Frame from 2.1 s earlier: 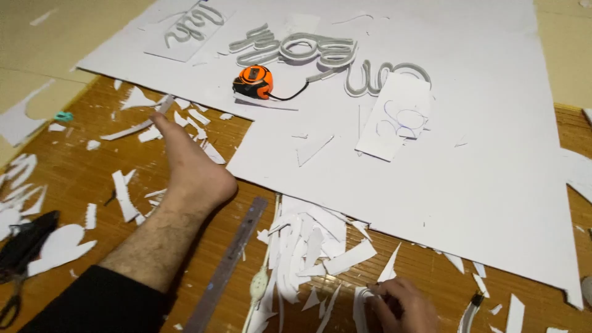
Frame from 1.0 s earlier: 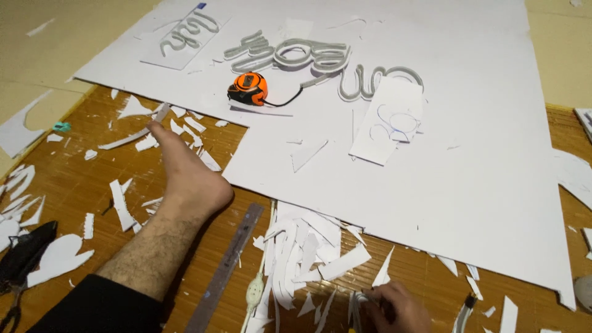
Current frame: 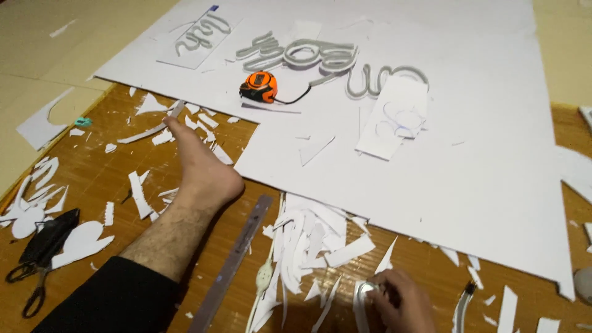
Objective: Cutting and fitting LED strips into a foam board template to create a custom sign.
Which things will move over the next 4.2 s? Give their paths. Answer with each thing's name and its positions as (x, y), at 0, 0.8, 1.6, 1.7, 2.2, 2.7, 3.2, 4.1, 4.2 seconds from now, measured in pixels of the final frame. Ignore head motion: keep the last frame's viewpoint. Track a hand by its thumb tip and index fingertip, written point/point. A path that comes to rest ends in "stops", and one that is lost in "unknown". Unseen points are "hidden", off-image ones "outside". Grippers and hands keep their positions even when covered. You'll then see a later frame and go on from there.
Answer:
bent LED strip on white foam backing: (367, 305) (374, 316) (374, 317) (371, 320) (372, 321) (370, 324) stops
left hand: (166, 123)/(182, 134) (172, 131)/(178, 137) (171, 131)/(179, 139) (166, 130)/(182, 141) (208, 163)/(173, 130) (180, 136)/(181, 139) (200, 153)/(175, 130) (174, 133)/(182, 140) (171, 131)/(180, 137)
right hand: (373, 292)/(373, 288) (372, 312)/(366, 299) (371, 325)/(360, 304) (368, 327)/(355, 309) (371, 330)/(358, 309) outside/(357, 316) outside/(357, 319) unknown

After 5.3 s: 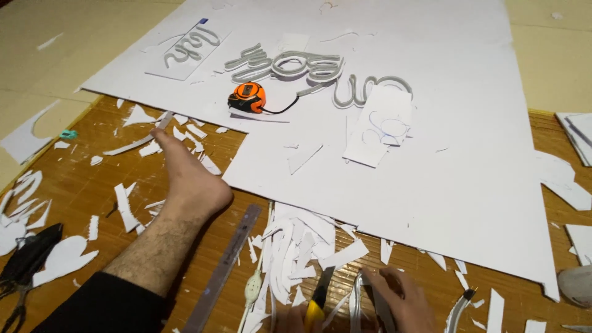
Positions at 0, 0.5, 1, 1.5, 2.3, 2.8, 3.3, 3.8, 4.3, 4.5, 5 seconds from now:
bent LED strip on white foam backing: (368, 307) (370, 306) (370, 308) (367, 311) (358, 315) (356, 319) (358, 321) (365, 312) stops
yellow utility knife: (317, 303) (341, 312) (345, 311) (343, 313) (342, 326) (339, 327) (335, 329) (332, 331) (334, 331) stops
left hand: (166, 142)/(162, 144) (157, 135)/(174, 147) (159, 134)/(175, 148) (158, 132)/(178, 148) (156, 131)/(179, 143) (166, 137)/(164, 139) (170, 139)/(164, 140) (180, 145)/(161, 141) (156, 135)/(171, 144) (189, 151)/(165, 136) (171, 139)/(163, 139)
right hand: (368, 316)/(358, 274) (364, 316)/(364, 270) (366, 316)/(358, 272) (367, 310)/(358, 281) (362, 302)/(360, 275) (362, 301)/(359, 275) (363, 304)/(362, 276) (368, 325)/(372, 325) (358, 326)/(358, 322) (361, 316)/(361, 322) (361, 317)/(364, 329)

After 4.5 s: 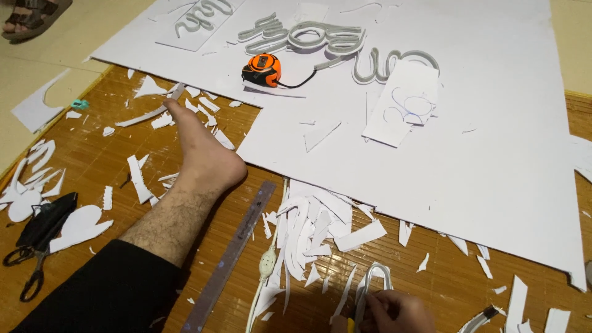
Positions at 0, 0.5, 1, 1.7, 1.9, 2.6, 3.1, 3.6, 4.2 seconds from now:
yellow utility knife: (352, 319) (354, 323) hidden hidden hidden (354, 308) (362, 305) (359, 303) (361, 310)
left hand: (199, 129)/(174, 113) (181, 115)/(173, 116) (213, 162)/(174, 100) (196, 126)/(178, 114) (175, 111)/(176, 117) (174, 104)/(187, 118) stops

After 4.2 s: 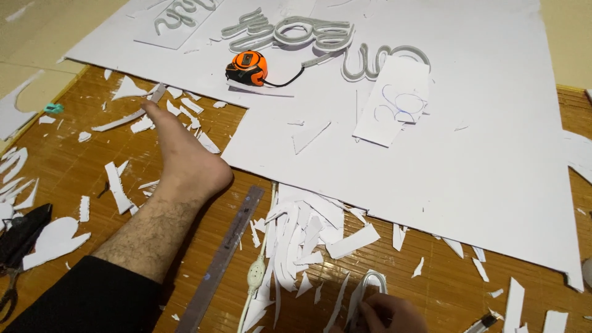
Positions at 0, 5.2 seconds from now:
bent LED strip on white foam backing: (370, 298) (425, 267)
yellow utility knife: (352, 319) (285, 312)
left hand: (142, 105)/(166, 123) (179, 141)/(163, 131)
right hand: (363, 310)/(364, 313) (415, 277)/(425, 273)

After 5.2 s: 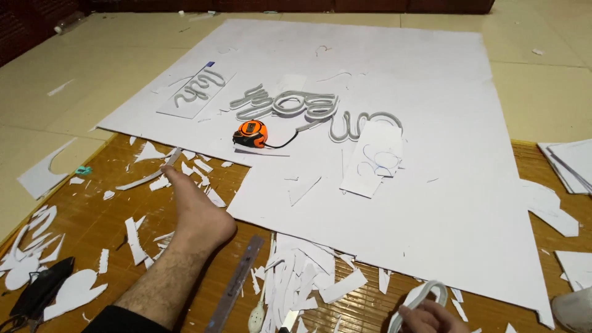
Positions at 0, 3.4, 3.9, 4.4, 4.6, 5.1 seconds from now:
bent LED strip on white foam backing: (418, 303) (386, 303) (390, 328) (373, 331) (372, 328) outside
left hand: (187, 188)/(173, 179) (188, 182)/(165, 173) (200, 221)/(164, 166) (143, 171)/(173, 185) (180, 175)/(165, 173) (202, 204)/(164, 171)
right hand: (409, 313)/(419, 309) outside outside outside outside outside

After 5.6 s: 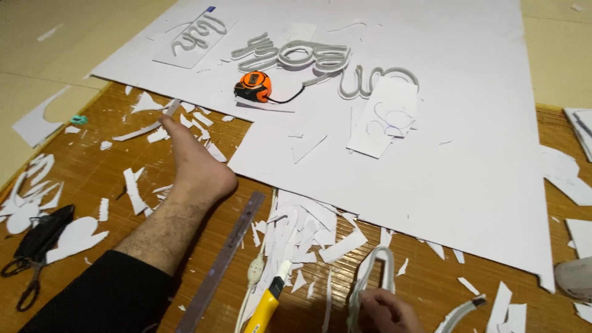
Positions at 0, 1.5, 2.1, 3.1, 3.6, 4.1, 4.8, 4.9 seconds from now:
bent LED strip on white foam backing: (377, 287) (379, 294) (380, 296) (382, 296) (385, 289) (366, 280) (373, 279) (377, 281)
green-handled scissors: hidden (355, 321) (358, 323) (353, 319) (326, 309) (311, 311) (321, 314) (326, 317)
left hand: (166, 125)/(172, 132) (167, 120)/(183, 136) (168, 122)/(185, 135) (166, 121)/(186, 138) (171, 119)/(191, 139) (172, 125)/(188, 139) (181, 129)/(171, 130) (165, 124)/(175, 134)
right hand: (365, 301)/(354, 308) (363, 298)/(355, 303) (364, 299)/(355, 306) (368, 301)/(359, 304) (356, 306)/(362, 300) (349, 296)/(346, 303) (361, 316)/(361, 306) (361, 318)/(356, 313)

